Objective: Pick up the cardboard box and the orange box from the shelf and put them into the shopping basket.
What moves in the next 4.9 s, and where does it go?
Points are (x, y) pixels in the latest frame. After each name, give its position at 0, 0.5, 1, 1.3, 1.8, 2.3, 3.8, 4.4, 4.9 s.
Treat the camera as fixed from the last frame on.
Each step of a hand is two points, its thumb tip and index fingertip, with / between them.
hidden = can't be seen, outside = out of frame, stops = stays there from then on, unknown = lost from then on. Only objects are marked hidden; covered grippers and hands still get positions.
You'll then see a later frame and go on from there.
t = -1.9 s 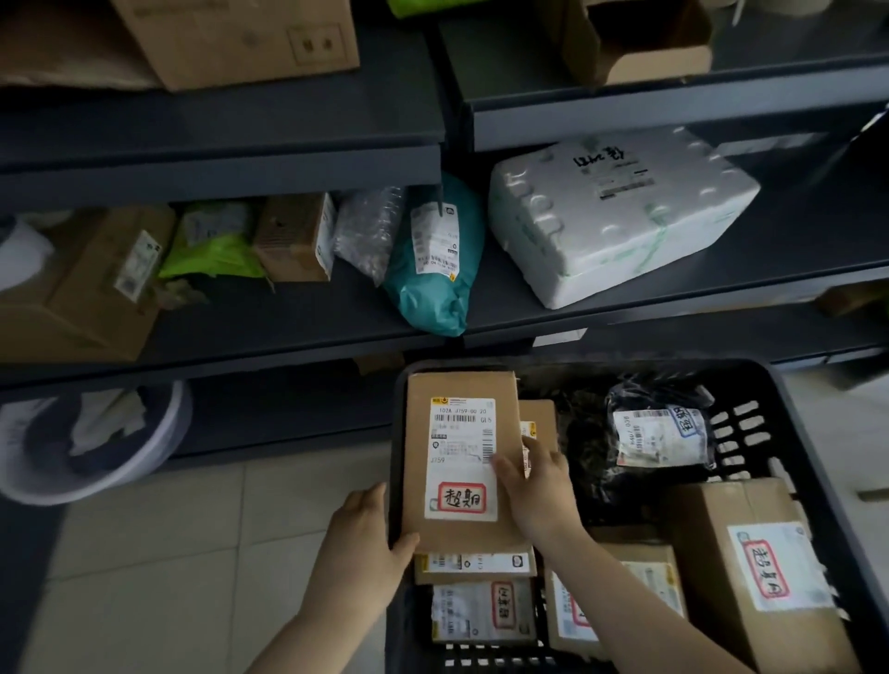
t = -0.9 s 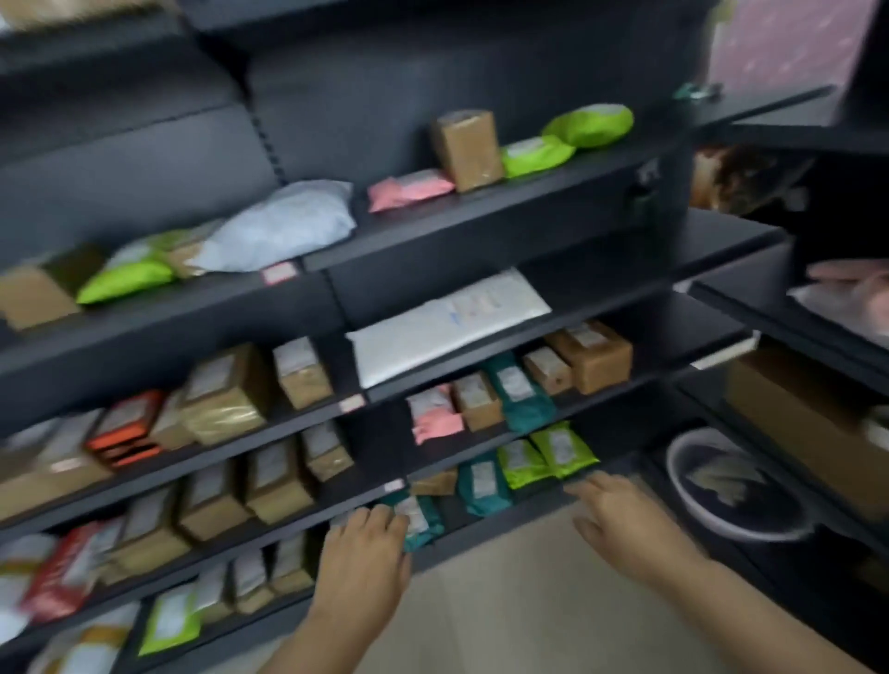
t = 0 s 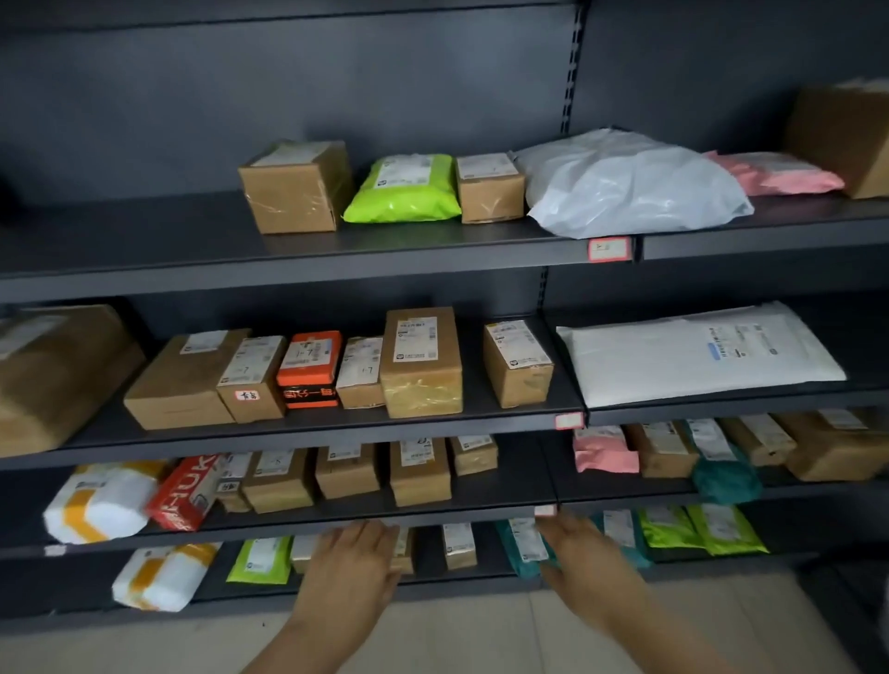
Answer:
small cardboard box with white label: (474, 452) (474, 452) (467, 441) (473, 440) (508, 444) (518, 441) stops
cardboard box marked 8: (420, 468) (420, 468) (420, 464) (420, 463) (426, 465) (450, 464) stops
medium cardboard box with white label: (347, 468) (347, 468) (347, 468) (347, 468) (347, 468) (347, 468) (363, 455) (388, 471) (388, 466)
left hand: (390, 626)/(390, 565) (414, 551)/(415, 507) (418, 480)/(422, 457) (417, 474)/(417, 451) (422, 484)/(423, 458) (432, 483)/(430, 448) (349, 521)/(350, 493) (359, 491)/(368, 480) (321, 492)/(321, 472)
right hand: (535, 556)/(528, 511) (486, 511)/(485, 476) (454, 466)/(466, 435) (455, 462)/(472, 443) (488, 465)/(512, 446) (445, 515)/(442, 472) (380, 489)/(388, 459) (402, 482)/(397, 461) (345, 499)/(355, 492)

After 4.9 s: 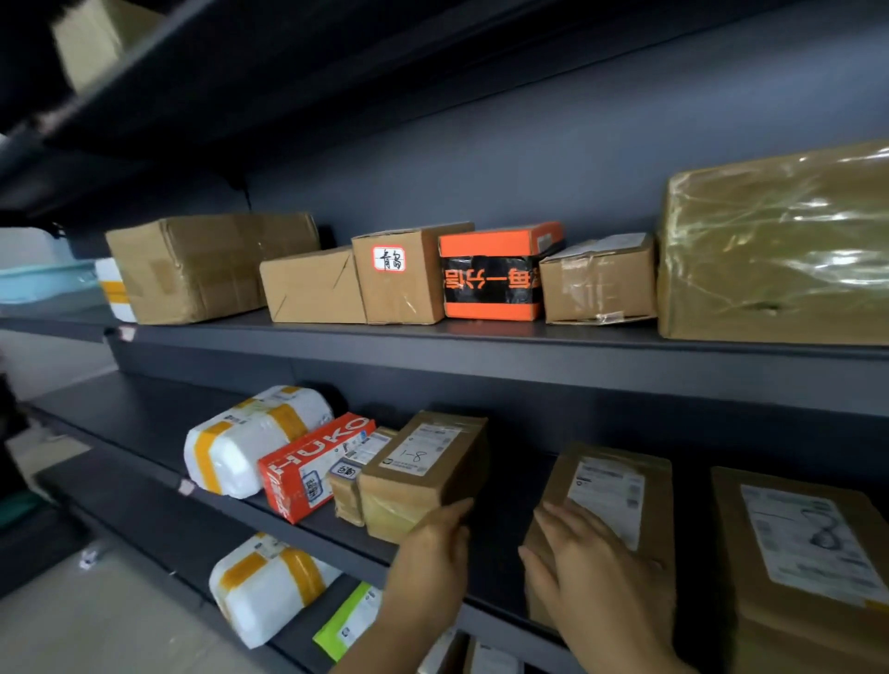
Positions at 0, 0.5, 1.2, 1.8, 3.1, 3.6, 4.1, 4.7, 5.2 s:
cardboard box marked 1-8: (424, 472) (405, 473) (449, 500) (448, 472) (455, 510) stops
narrow cardboard box with blue-bordered sticker: (358, 472) (358, 472) (358, 472) (358, 472) (339, 475) (316, 457) (342, 480) (353, 488) (326, 472)
orange HUKO box: (314, 466) (314, 466) (314, 466) (314, 466) (314, 466) (314, 466) (324, 457) (350, 460) (336, 457)
left hand: (463, 517)/(474, 482) (353, 474)/(354, 447) (407, 491)/(413, 462) (398, 524)/(398, 449) (333, 500)/(324, 463) (285, 498)/(266, 447) (273, 478)/(272, 434) (283, 462)/(284, 448) (246, 482)/(262, 475)
right hand: (507, 544)/(529, 548) (383, 495)/(399, 445) (446, 500)/(479, 505) (442, 528)/(499, 483) (360, 490)/(382, 459) (306, 482)/(356, 456) (308, 498)/(349, 466) (334, 491)/(356, 482) (280, 489)/(325, 456)

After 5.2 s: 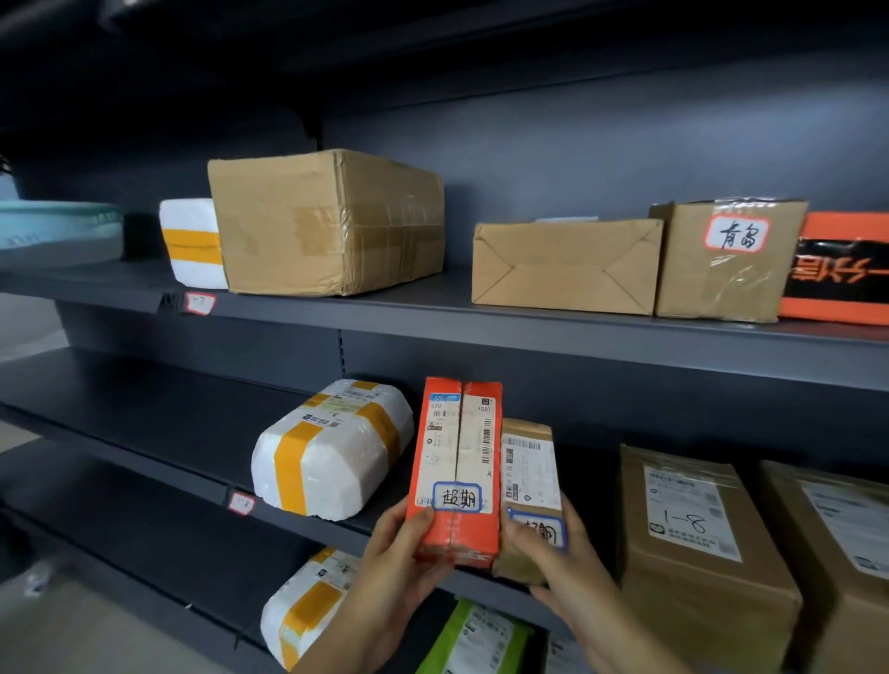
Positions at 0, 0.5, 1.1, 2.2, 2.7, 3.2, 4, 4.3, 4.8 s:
narrow cardboard box with blue-bordered sticker: (529, 497) (524, 495) (604, 481) hidden hidden hidden hidden hidden hidden
orange HUKO box: (457, 470) (444, 476) (487, 490) hidden hidden hidden hidden hidden hidden
left hand: (437, 512)/(438, 500) (430, 524)/(417, 504) (503, 476)/(474, 501) unknown
right hand: (498, 523)/(526, 477) (481, 569)/(521, 487) (564, 566)/(605, 486) unknown

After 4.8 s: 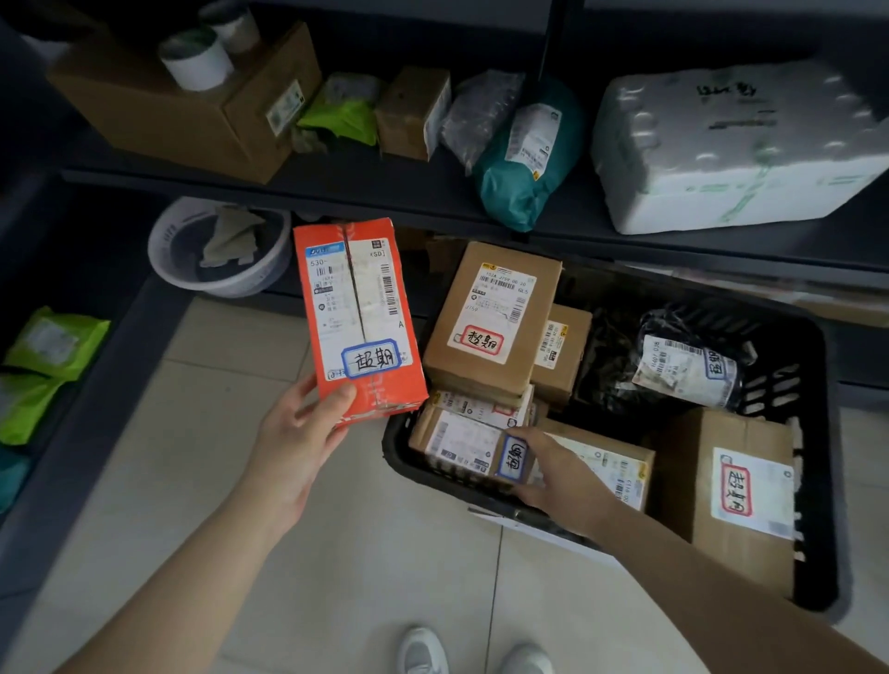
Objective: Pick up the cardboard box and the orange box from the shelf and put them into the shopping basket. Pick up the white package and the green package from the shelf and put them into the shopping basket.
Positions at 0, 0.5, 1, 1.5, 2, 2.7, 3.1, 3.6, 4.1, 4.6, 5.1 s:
narrow cardboard box with blue-bordered sticker: (472, 445) (473, 459) (484, 461) (484, 461) (484, 461) (484, 461) (484, 461) (484, 461) hidden hidden hidden
orange HUKO box: (360, 318) (391, 327) (559, 349) (651, 366) (580, 345) (580, 343) (574, 361) (574, 361) hidden hidden hidden
left hand: (368, 388)/(354, 359) (390, 404)/(378, 368) (556, 433)/(528, 378) (631, 403)/(616, 381) (508, 368)/(510, 328) (463, 391)/(486, 341) (327, 394)/(350, 315) unknown
right hand: (512, 486)/(505, 427) (512, 483)/(507, 419) (623, 422)/(633, 370) (677, 419)/(678, 380) (603, 375)/(613, 355) (600, 385)/(610, 361) (588, 326)/(582, 260) unknown

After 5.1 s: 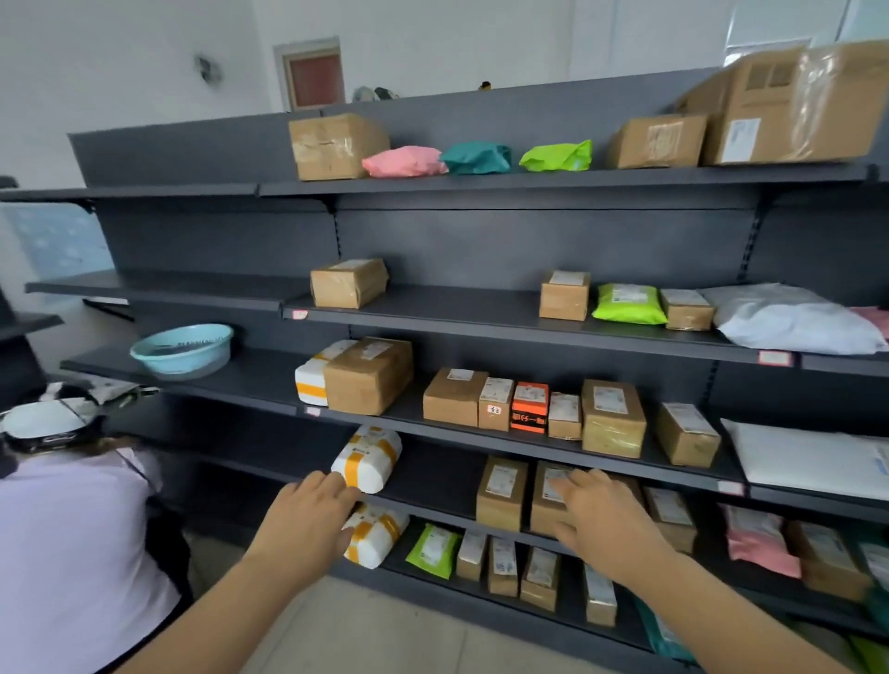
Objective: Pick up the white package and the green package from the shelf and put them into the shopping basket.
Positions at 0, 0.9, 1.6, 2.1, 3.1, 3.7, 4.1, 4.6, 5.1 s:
left hand: (335, 582)/(344, 534) (343, 474)/(349, 448) (334, 487)/(340, 466) (349, 484)/(351, 457) (348, 487)/(342, 458) (354, 477)/(350, 460) (340, 534)/(337, 523) (345, 531)/(335, 526) (342, 558)/(331, 547)
right hand: (545, 515)/(538, 470) (434, 438)/(434, 414) (385, 483)/(391, 461) (370, 482)/(377, 458) (372, 489)/(379, 461) (386, 501)/(388, 482) (370, 541)/(382, 534) (368, 539)/(387, 537) (362, 569)/(378, 553)

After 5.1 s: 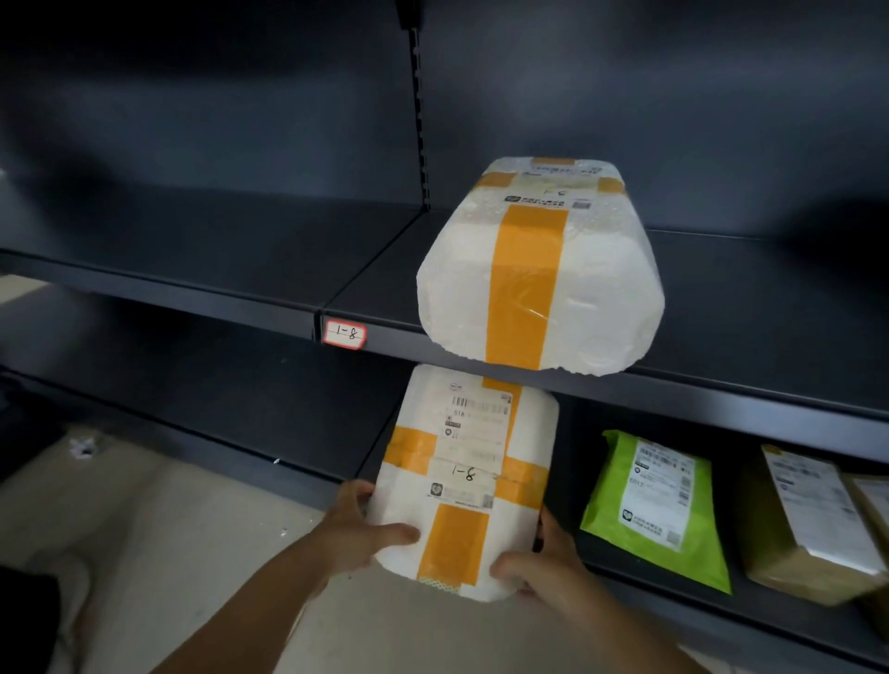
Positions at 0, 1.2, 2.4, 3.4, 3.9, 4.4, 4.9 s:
white foam package with orange tape: (464, 479) (471, 457) (484, 462) stops
green mailer bag with white label: (658, 504) (658, 504) (656, 544) (633, 496) stops
small narrow cardboard box with large white label: (810, 523) (810, 523) (810, 523) (810, 523) (779, 533) (786, 531) (737, 522)
left hand: (418, 537)/(380, 493) (513, 515)/(508, 482) (590, 551)/(593, 521) (638, 524)/(633, 480) (742, 537)/(737, 498) (802, 547)/(778, 486) (760, 547)/(757, 500)
right hand: (488, 576)/(510, 509) (583, 547)/(596, 490) (684, 568)/(688, 559) (767, 540)/(781, 491) (775, 553)/(881, 520) (788, 578)/outside (864, 586)/outside

